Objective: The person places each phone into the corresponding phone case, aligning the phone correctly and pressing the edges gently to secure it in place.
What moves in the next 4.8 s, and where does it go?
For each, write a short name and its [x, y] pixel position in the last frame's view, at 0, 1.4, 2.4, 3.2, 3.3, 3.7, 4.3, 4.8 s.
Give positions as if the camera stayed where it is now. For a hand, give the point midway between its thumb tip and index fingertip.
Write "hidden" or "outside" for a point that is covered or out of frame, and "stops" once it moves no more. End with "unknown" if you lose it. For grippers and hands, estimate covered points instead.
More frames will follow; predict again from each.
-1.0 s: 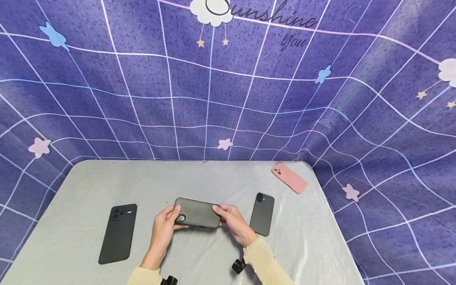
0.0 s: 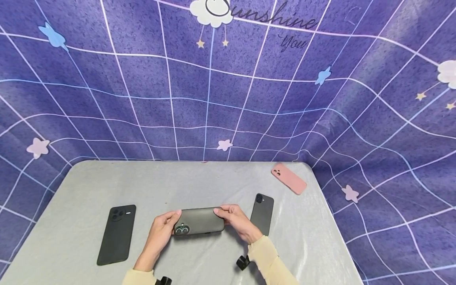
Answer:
left hand: [177, 212] [176, 212] [176, 212] [178, 222] [178, 223] [177, 222] [174, 218] [174, 218]

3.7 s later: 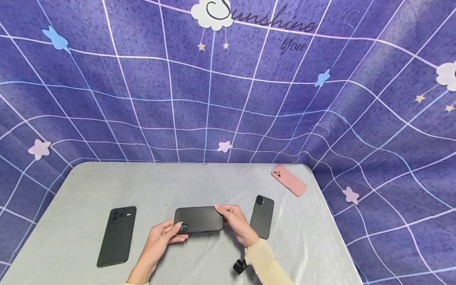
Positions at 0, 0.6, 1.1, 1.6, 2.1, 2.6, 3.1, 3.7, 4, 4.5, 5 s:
right hand: [208, 211] [206, 216] stops

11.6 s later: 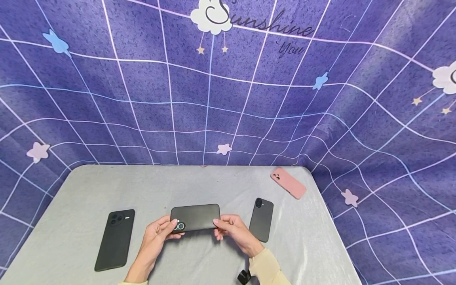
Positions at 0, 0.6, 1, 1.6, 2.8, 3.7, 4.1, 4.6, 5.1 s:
left hand: [173, 220] [172, 219] [167, 216] [165, 210] [179, 203] [189, 203] stops
right hand: [210, 225] [208, 228] [204, 234] [210, 226] [255, 209] [272, 200] [276, 195] [284, 188] [286, 182]

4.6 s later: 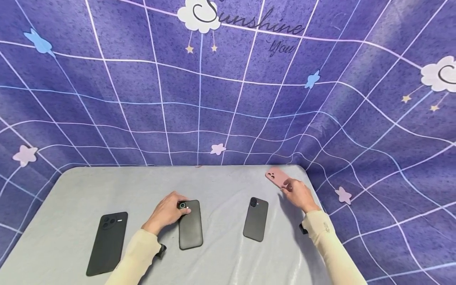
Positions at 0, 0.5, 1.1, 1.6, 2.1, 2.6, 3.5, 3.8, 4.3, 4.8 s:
left hand: [185, 206] [185, 206] [202, 207] [237, 221] [250, 220] [251, 221] [252, 223] [252, 223] [248, 217] [245, 215]

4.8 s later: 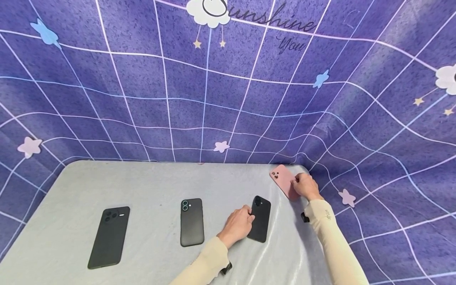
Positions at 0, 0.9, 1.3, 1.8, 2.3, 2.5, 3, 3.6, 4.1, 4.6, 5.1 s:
small black phone: [259, 219] [253, 222] [245, 221] [243, 215] [244, 210] [244, 209] [245, 208] [241, 211] stops
pink phone case: [286, 182] [287, 189] [285, 193] [281, 197] [275, 201] [273, 203] [266, 203] [254, 206] [252, 208] stops
left hand: [248, 214] [242, 217] [234, 217] [230, 213] [230, 209] [231, 209] [234, 209] stops
right hand: [289, 182] [290, 187] [289, 192] [286, 197] [279, 202] [278, 204] [269, 203] [258, 206] [254, 208] stops

